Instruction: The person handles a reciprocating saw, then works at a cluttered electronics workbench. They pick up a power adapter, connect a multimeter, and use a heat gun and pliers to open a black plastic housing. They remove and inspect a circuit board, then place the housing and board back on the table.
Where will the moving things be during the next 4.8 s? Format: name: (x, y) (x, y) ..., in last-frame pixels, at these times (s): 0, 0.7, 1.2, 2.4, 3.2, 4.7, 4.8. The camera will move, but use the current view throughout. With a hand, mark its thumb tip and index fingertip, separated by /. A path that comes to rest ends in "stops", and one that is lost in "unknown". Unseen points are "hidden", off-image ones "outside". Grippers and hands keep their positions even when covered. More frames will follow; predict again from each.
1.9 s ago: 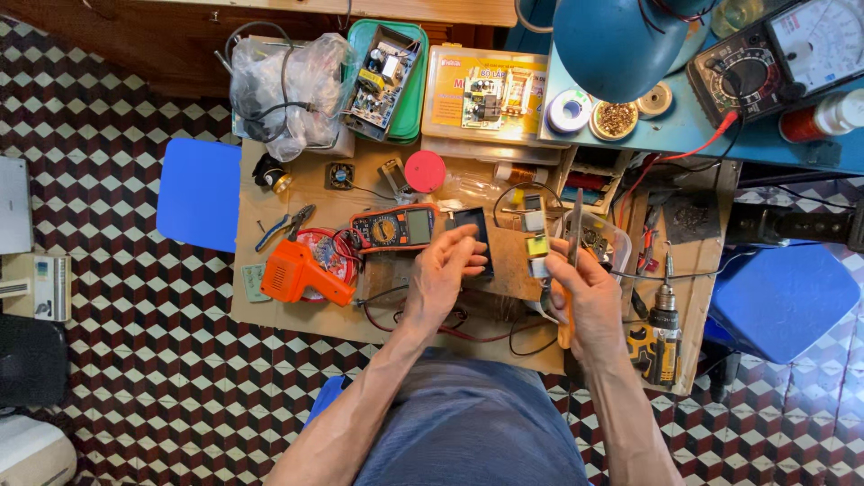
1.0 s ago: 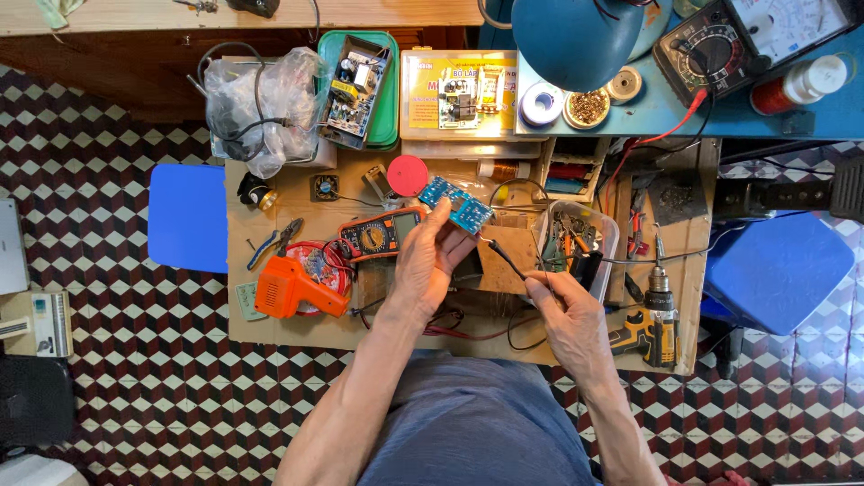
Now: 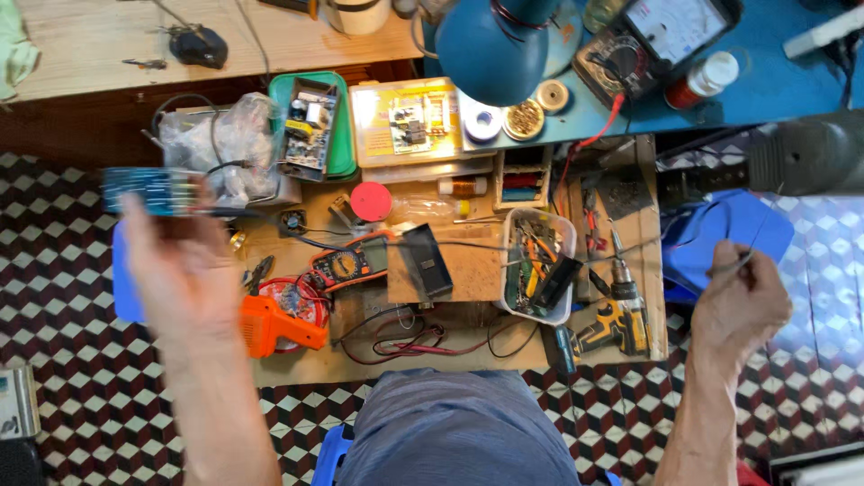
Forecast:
circuit board with black cable: (155, 192) (452, 185) (469, 178) (470, 198) (469, 200) (476, 208) (476, 209)
knife with wooden handle: (726, 270) (544, 216) (532, 201) (530, 205) (527, 211) (530, 223) (531, 223)
left hand: (138, 199)/(158, 176) (438, 186)/(454, 179) (445, 182)/(445, 181) (438, 192)/(447, 189) (440, 194)/(448, 191) (435, 201)/(449, 192) (437, 201)/(450, 194)
right hand: (725, 263)/(723, 267) (516, 220)/(515, 215) (497, 206)/(495, 196) (506, 202)/(499, 222) (506, 207)/(494, 221) (508, 219)/(500, 233) (509, 220)/(501, 234)

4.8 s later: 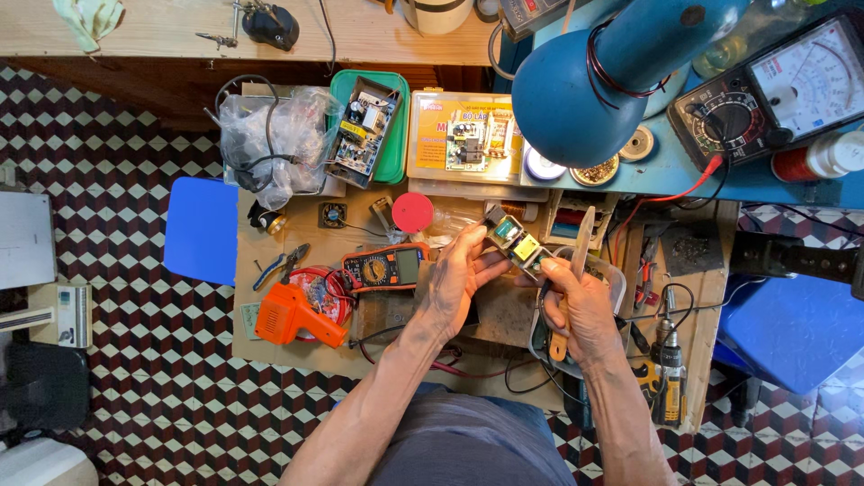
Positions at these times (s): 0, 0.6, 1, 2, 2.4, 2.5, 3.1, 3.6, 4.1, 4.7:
circuit board with black cable: (518, 243) (516, 244) (512, 245) (505, 217) (509, 220) (510, 218) (514, 210) (493, 210) (495, 208) (497, 216)
knife with wooden handle: (576, 270) (576, 271) (576, 269) (560, 252) (561, 253) (561, 255) (563, 248) (531, 252) (531, 250) (543, 252)
left hand: (476, 230)/(492, 220) (483, 234)/(494, 229) (476, 233)/(488, 232) (492, 212)/(488, 180) (490, 204)/(493, 185) (492, 200)/(500, 186) (497, 191)/(505, 183) (479, 174)/(496, 178) (470, 179)/(500, 169) (464, 183)/(508, 179)
right hand: (552, 261)/(540, 274) (556, 261)/(544, 280) (547, 261)/(534, 278) (523, 248)/(511, 256) (526, 248)/(510, 256) (528, 247)/(507, 255) (540, 242)/(505, 250) (505, 255)/(508, 226) (499, 258)/(516, 228) (515, 250)/(515, 240)

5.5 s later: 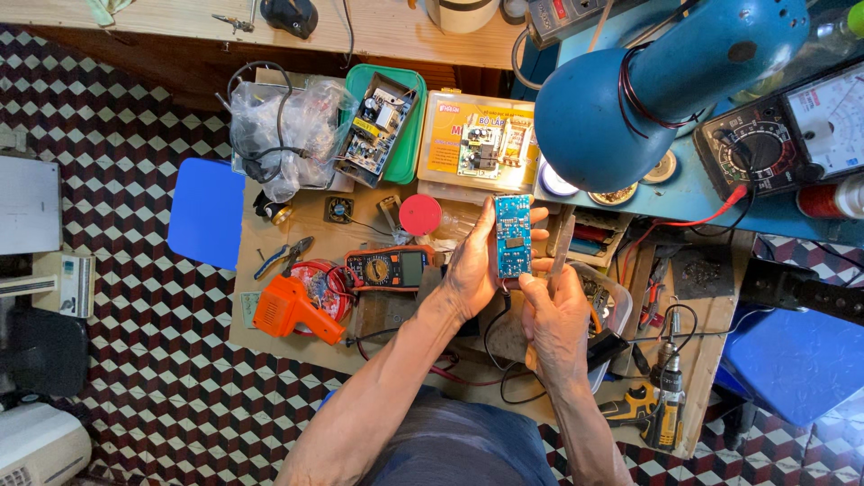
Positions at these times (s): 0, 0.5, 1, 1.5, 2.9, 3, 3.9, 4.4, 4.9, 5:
circuit board with black cable: (513, 236) (514, 240) (514, 243) (512, 244) (476, 281) (490, 309) (499, 317) stops
knife with wooden handle: (556, 273) (557, 272) (557, 271) (554, 272) (556, 438) (572, 456) (544, 417) (642, 344) (629, 339) hidden
black plastic housing half: (468, 327) (468, 327) (468, 327) (468, 327) (468, 327) (467, 323) (450, 292) (419, 283) (453, 318) (456, 315)
black plastic housing half: (606, 348) (606, 348) (606, 348) (606, 348) (606, 348) (606, 348) (606, 348) (606, 348) (577, 374) (517, 359)
left hand: (484, 201)/(529, 199) (485, 204)/(531, 204) (486, 206)/(531, 209) (485, 207)/(533, 216) (488, 289)/(465, 257) (511, 318)/(479, 278) (449, 287)/(436, 271) (418, 286)/(412, 259) (454, 318)/(456, 292) (448, 307)/(460, 290)
right hand: (527, 275)/(528, 266) (530, 273)/(527, 269) (530, 274)/(528, 272) (526, 275)/(524, 273) (524, 430)/(515, 430) (543, 451)/(538, 451) (543, 419)/(556, 401) (602, 353)/(626, 357) (558, 357)/(616, 360) (505, 345)/(567, 335)

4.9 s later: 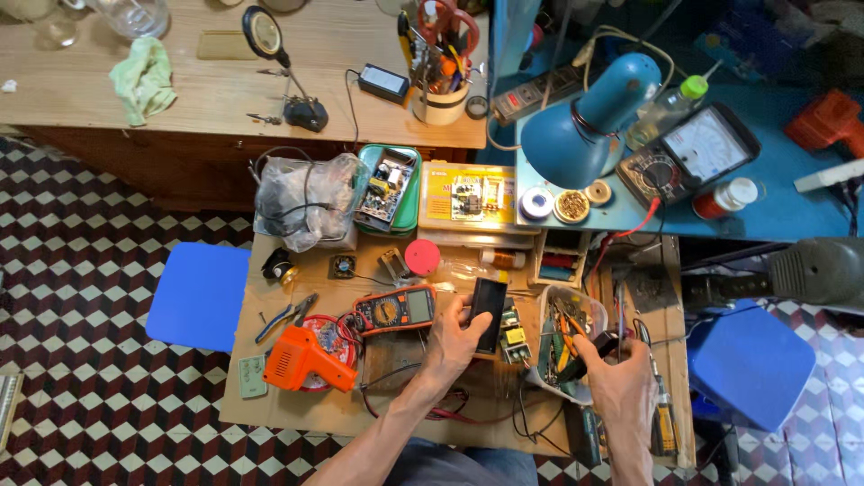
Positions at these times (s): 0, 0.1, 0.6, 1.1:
black plastic housing half: (486, 315) (492, 306) (438, 263) (445, 175)
black plastic housing half: (589, 356) (544, 339) (453, 271) (451, 180)
left hand: (487, 314)/(482, 299) (485, 299)/(486, 294) (445, 262)/(448, 249) (443, 186)/(433, 154)
right hand: (573, 337)/(615, 339) (537, 318)/(577, 313) (460, 265)/(465, 251) (545, 340)/(550, 333)

